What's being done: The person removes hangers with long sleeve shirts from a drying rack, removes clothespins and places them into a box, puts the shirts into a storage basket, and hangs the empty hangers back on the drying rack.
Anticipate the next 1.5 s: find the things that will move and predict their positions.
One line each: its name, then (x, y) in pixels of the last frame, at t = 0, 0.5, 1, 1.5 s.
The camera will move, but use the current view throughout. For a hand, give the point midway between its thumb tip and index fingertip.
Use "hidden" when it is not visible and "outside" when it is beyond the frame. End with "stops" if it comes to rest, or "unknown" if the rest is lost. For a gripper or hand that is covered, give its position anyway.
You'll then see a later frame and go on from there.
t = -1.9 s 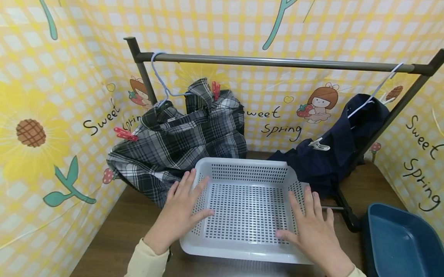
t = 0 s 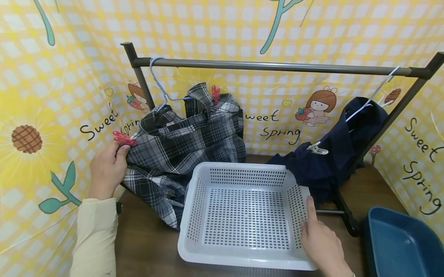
gray plaid shirt: (182, 148) (182, 147) (183, 143) (198, 138)
light blue wire hanger: (167, 103) (166, 102) (163, 96) (180, 91)
red clothespin: (216, 95) (218, 95) (220, 87) (245, 86)
red clothespin: (124, 138) (123, 138) (118, 132) (131, 123)
left hand: (121, 145) (122, 144) (117, 137) (130, 128)

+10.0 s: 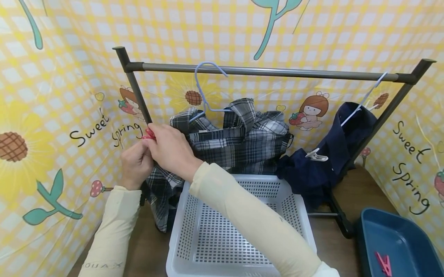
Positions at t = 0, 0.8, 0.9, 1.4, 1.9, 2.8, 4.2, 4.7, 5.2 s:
gray plaid shirt: (219, 152) (221, 152) (220, 152) (227, 150) (194, 156) (212, 155) stops
red clothespin: (149, 134) (151, 132) (151, 128) (167, 136) (213, 144) (338, 199) hidden hidden (403, 262)
right hand: (140, 137) (141, 132) (140, 130) (153, 141) (200, 147) (308, 196) unknown

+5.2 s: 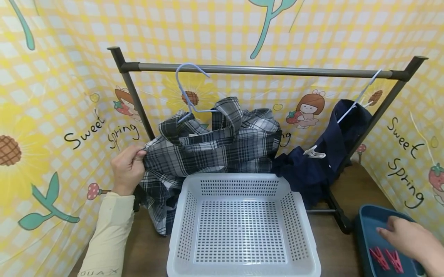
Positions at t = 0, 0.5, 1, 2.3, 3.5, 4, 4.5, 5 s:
gray plaid shirt: (205, 155) (205, 155) (205, 155) (209, 158) (207, 155) (203, 155) (197, 154) (194, 154)
light blue wire hanger: (192, 113) (193, 113) (193, 114) (196, 119) (174, 123) (164, 120) (171, 118) (181, 117)
left hand: (140, 150) (140, 150) (139, 150) (148, 147) (149, 136) (139, 136) (144, 133) (152, 131)

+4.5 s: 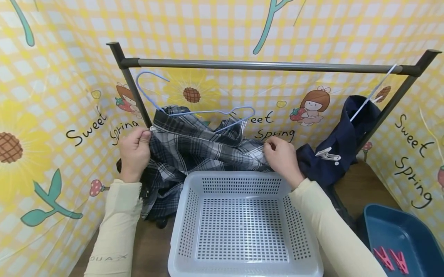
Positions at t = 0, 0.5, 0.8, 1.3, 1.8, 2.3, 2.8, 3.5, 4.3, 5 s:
gray plaid shirt: (198, 152) (195, 152) (195, 156) (193, 158) (190, 159) (183, 160) (178, 161) (182, 169) (188, 171) (205, 170)
light blue wire hanger: (172, 116) (182, 114) (188, 123) (192, 123) (199, 124) (211, 114) (221, 110) (191, 124) (176, 121) (176, 121)
left hand: (145, 132) (153, 129) (157, 133) (156, 138) (140, 140) (120, 140) (104, 143) (113, 141) (153, 161) (184, 174)
right hand: (257, 143) (255, 123) (245, 126) (257, 127) (269, 121) (279, 119) (281, 121) (246, 128) (229, 125) (255, 191)

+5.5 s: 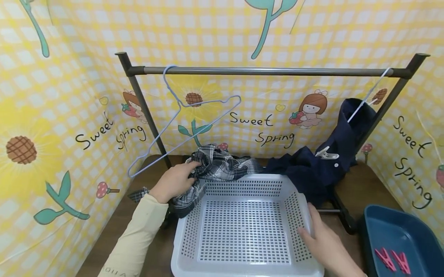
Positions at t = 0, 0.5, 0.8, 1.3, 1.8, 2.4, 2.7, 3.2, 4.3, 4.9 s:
gray plaid shirt: (210, 169) (223, 155) (235, 148) (226, 188) (227, 193) (227, 193) (227, 194) (234, 197) hidden (240, 202)
left hand: (192, 170) (206, 142) (223, 144) (241, 233) (238, 215) (169, 183) (185, 172) (218, 180) unknown

